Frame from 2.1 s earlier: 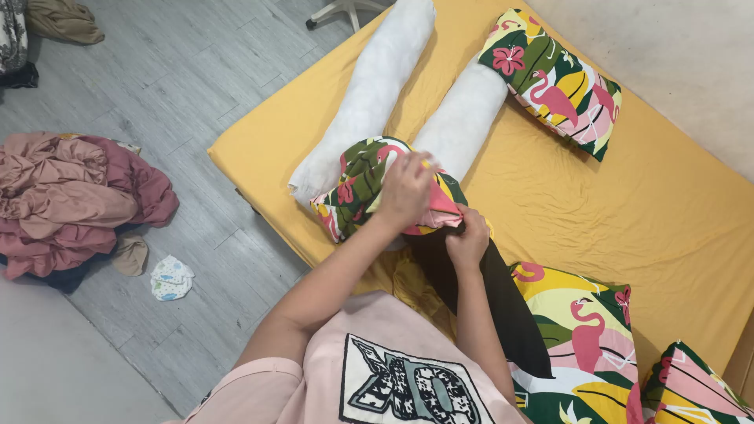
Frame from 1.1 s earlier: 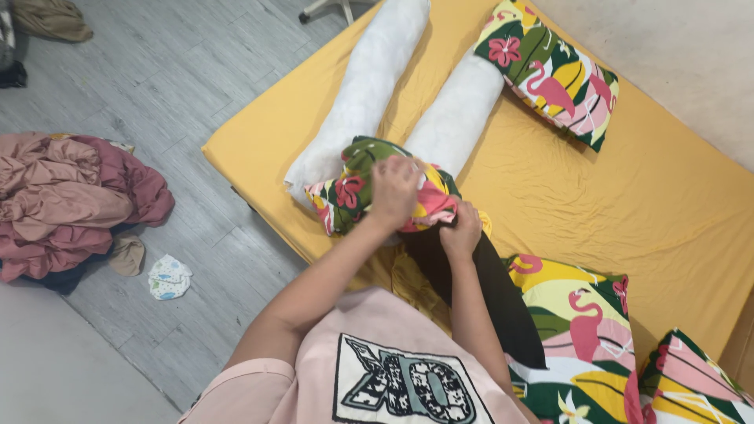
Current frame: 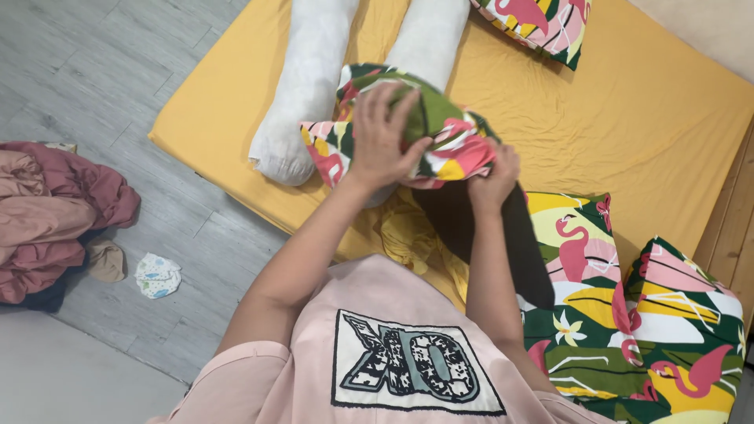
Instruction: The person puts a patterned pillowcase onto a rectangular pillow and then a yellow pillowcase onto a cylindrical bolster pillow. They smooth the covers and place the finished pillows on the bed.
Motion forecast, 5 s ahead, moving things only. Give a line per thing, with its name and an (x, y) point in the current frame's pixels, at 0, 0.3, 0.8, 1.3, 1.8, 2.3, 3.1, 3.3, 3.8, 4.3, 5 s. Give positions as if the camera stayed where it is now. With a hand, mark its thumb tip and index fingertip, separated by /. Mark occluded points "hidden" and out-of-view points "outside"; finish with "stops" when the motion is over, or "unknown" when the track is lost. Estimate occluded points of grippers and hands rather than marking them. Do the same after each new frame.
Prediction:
flamingo-print pillowcase: (406, 127) (466, 98) (332, 120) (319, 116) (319, 117) (326, 96) (324, 113) (325, 114) (345, 116) (356, 120) (354, 121)
black rectangular pillow: (485, 230) (510, 220) (431, 186) (419, 187) (413, 187) (443, 179) (456, 201) (456, 201) (466, 203) (473, 208) (471, 209)
left hand: (424, 143)/(409, 96) (376, 132)/(377, 100) (347, 156)/(352, 136) (367, 167)/(365, 140) (363, 154)/(359, 145) (390, 105)/(393, 96) (385, 109)/(387, 97) (405, 137)/(403, 131) (397, 122)/(402, 103) (428, 157)/(427, 152) (418, 154)/(425, 147)
right hand: (473, 153)/(483, 140) (515, 160)/(532, 145) (377, 229)/(377, 201) (417, 151)/(425, 139) (410, 140)/(425, 128) (416, 155)/(428, 143) (404, 173)/(418, 150) (406, 178)/(437, 144) (424, 167)/(436, 155) stops

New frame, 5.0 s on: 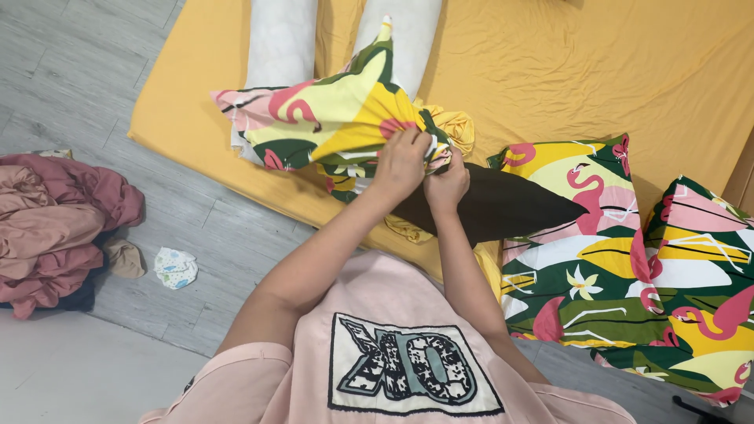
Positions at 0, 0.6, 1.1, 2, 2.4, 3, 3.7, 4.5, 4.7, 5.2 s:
flamingo-print pillowcase: (342, 120) (355, 93) (345, 97) (347, 76) (364, 110) (353, 119) (350, 120) (369, 123) (362, 123) (333, 144)
black rectangular pillow: (485, 204) (461, 161) (446, 144) (491, 154) (501, 195) (491, 197) (483, 199) (487, 200) (482, 200) (429, 208)
left hand: (419, 150)/(426, 143) (353, 148)/(355, 129) (339, 156)/(324, 156) (380, 101)/(372, 103) (437, 141)/(427, 148) (400, 145)/(404, 130) (380, 131)/(382, 125) (411, 167)/(412, 158) (401, 164)/(402, 149) (374, 170)/(368, 163)
right hand: (430, 155)/(445, 142) (444, 130)/(478, 97) (398, 185)/(389, 203) (471, 148)/(464, 158) (455, 146)/(451, 162) (438, 164)/(437, 179) (431, 166)/(431, 180) (435, 164)/(431, 176) (428, 171)/(428, 185) (407, 203)/(414, 206)

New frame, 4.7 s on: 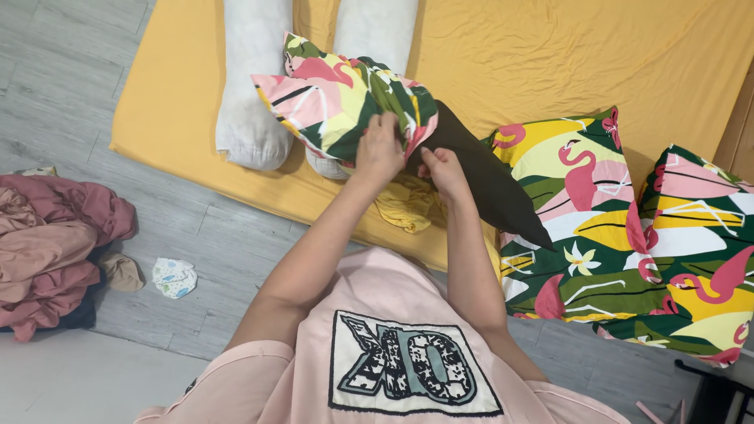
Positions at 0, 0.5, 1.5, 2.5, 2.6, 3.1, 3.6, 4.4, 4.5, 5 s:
flamingo-print pillowcase: (351, 104) (324, 129) (306, 122) (356, 36) (355, 38) (359, 50) (365, 64) (383, 42) (390, 45) (384, 88)
black rectangular pillow: (477, 174) (425, 187) (424, 192) (464, 171) (463, 171) (468, 177) (475, 183) (486, 173) (485, 172) (469, 155)
left hand: (394, 143)/(394, 127) (367, 152)/(361, 145) (356, 126)/(334, 105) (401, 78)/(381, 39) (399, 75)/(389, 47) (403, 90)/(394, 64) (423, 126)/(425, 121) (378, 99)/(373, 80) (358, 101)/(351, 82) (345, 141)/(341, 126)
right hand: (422, 149)/(423, 163) (403, 183)/(410, 186) (392, 158)/(402, 142) (404, 151)/(431, 124) (403, 149)/(433, 120) (405, 144)/(438, 123) (417, 144)/(439, 114) (452, 122)/(466, 92) (471, 113)/(486, 81) (455, 102)/(462, 95)

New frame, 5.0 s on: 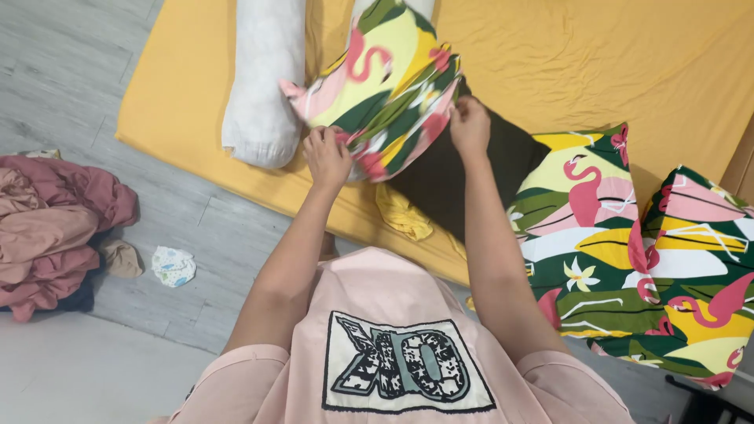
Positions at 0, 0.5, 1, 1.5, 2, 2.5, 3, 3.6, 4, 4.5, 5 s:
flamingo-print pillowcase: (383, 94) (370, 100) (379, 96) (372, 68) (347, 85) (360, 80) (378, 98) (382, 111) (382, 120) (389, 135) (432, 114)
black rectangular pillow: (465, 163) (466, 158) (478, 159) (490, 175) (452, 190) (460, 193) (477, 220) (473, 225) (473, 227) (471, 233) (539, 207)
left hand: (342, 146)/(339, 131) (343, 151)/(323, 154) (352, 135)/(353, 140) (387, 54)/(385, 64) (372, 73)/(367, 83) (401, 138)/(393, 113) (440, 172)/(446, 161) (422, 121)/(432, 114) (433, 141)/(447, 123) (432, 146)/(434, 144) (377, 92)/(338, 55)
right hand: (453, 110)/(460, 104) (410, 186)/(395, 208) (449, 180)/(443, 185) (529, 144)/(524, 161) (458, 155)/(484, 169) (443, 160)/(466, 144) (436, 167)/(484, 143) (439, 177)/(467, 160) (440, 184)/(455, 165) (435, 185)/(459, 160) (505, 154)/(511, 137)

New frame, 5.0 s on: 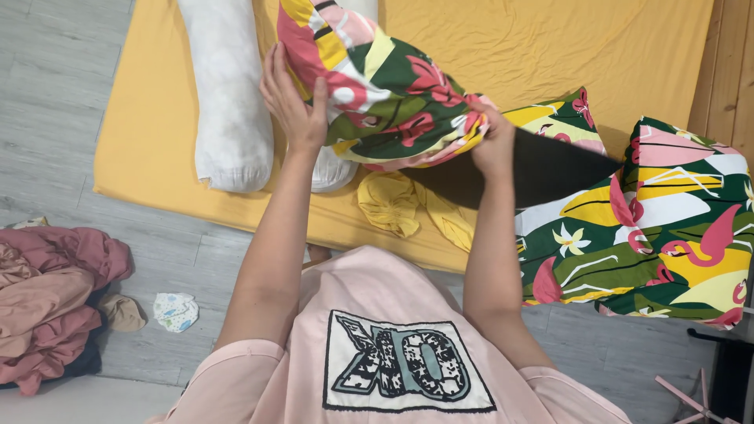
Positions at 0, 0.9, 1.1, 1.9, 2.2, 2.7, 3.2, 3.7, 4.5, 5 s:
flamingo-print pillowcase: (383, 92) (349, 87) (349, 87) (326, 61) (341, 85) (325, 126) (394, 115) (414, 122) (419, 115) (418, 115)
black rectangular pillow: (507, 168) (449, 142) (449, 142) (458, 149) (475, 189) (538, 116) (546, 125) (553, 150) (544, 161) (543, 157)
left hand: (323, 78)/(277, 46) (313, 163)/(300, 148) (321, 174)/(312, 160) (380, 119)/(381, 103) (445, 155)/(447, 142) (446, 75)/(446, 62) (341, 167)/(340, 95) (374, 125)/(379, 90) (380, 107)/(378, 73) (389, 115)/(394, 75)
right hand: (464, 122)/(466, 104) (427, 166)/(407, 187) (411, 177)/(382, 198) (462, 122)/(446, 128) (464, 132)/(443, 127) (471, 122)/(456, 116) (505, 112)/(496, 123) (506, 130)/(506, 143) (474, 119)/(471, 107) (467, 133)/(477, 108)

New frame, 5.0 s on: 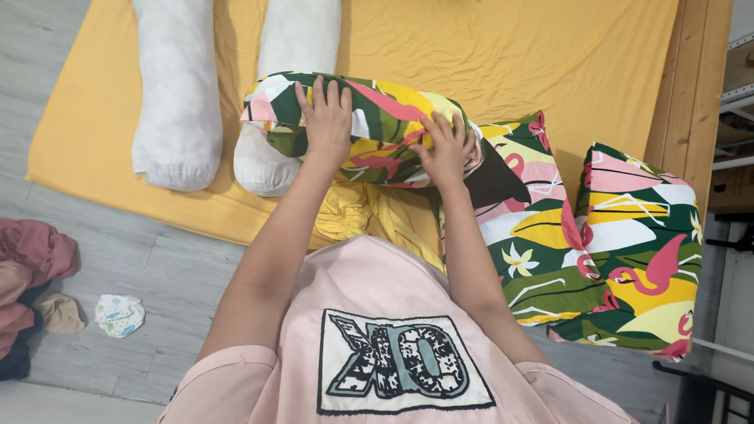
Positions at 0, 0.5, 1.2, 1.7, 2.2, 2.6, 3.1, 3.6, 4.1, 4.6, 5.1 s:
flamingo-print pillowcase: (371, 130) (352, 128) (384, 93) (336, 182) (338, 184) (344, 183) (478, 140) (475, 139) (435, 142) (425, 143) (420, 145)
black rectangular pillow: (485, 177) (480, 183) (567, 60) (345, 65) (328, 74) (317, 64) (354, 129) (352, 141) (304, 137) (298, 155) (300, 153)
left hand: (338, 127)/(342, 88) (343, 126)/(347, 113) (396, 146)/(344, 42) (301, 136)/(295, 125) (290, 170)/(285, 144) (266, 150)/(263, 135) (282, 127)/(215, 98) (317, 136)/(301, 113) (320, 143)/(311, 124) (320, 146)/(310, 124) (336, 152)/(324, 133)
right hand: (417, 150)/(426, 127) (426, 187)/(457, 134) (431, 81)/(427, 36) (420, 131)/(415, 116) (423, 90)/(407, 101) (438, 97)/(440, 93) (423, 142)/(438, 129) (431, 149)/(438, 143) (319, 113)/(323, 116) (387, 125)/(390, 125) (345, 123)/(350, 127)

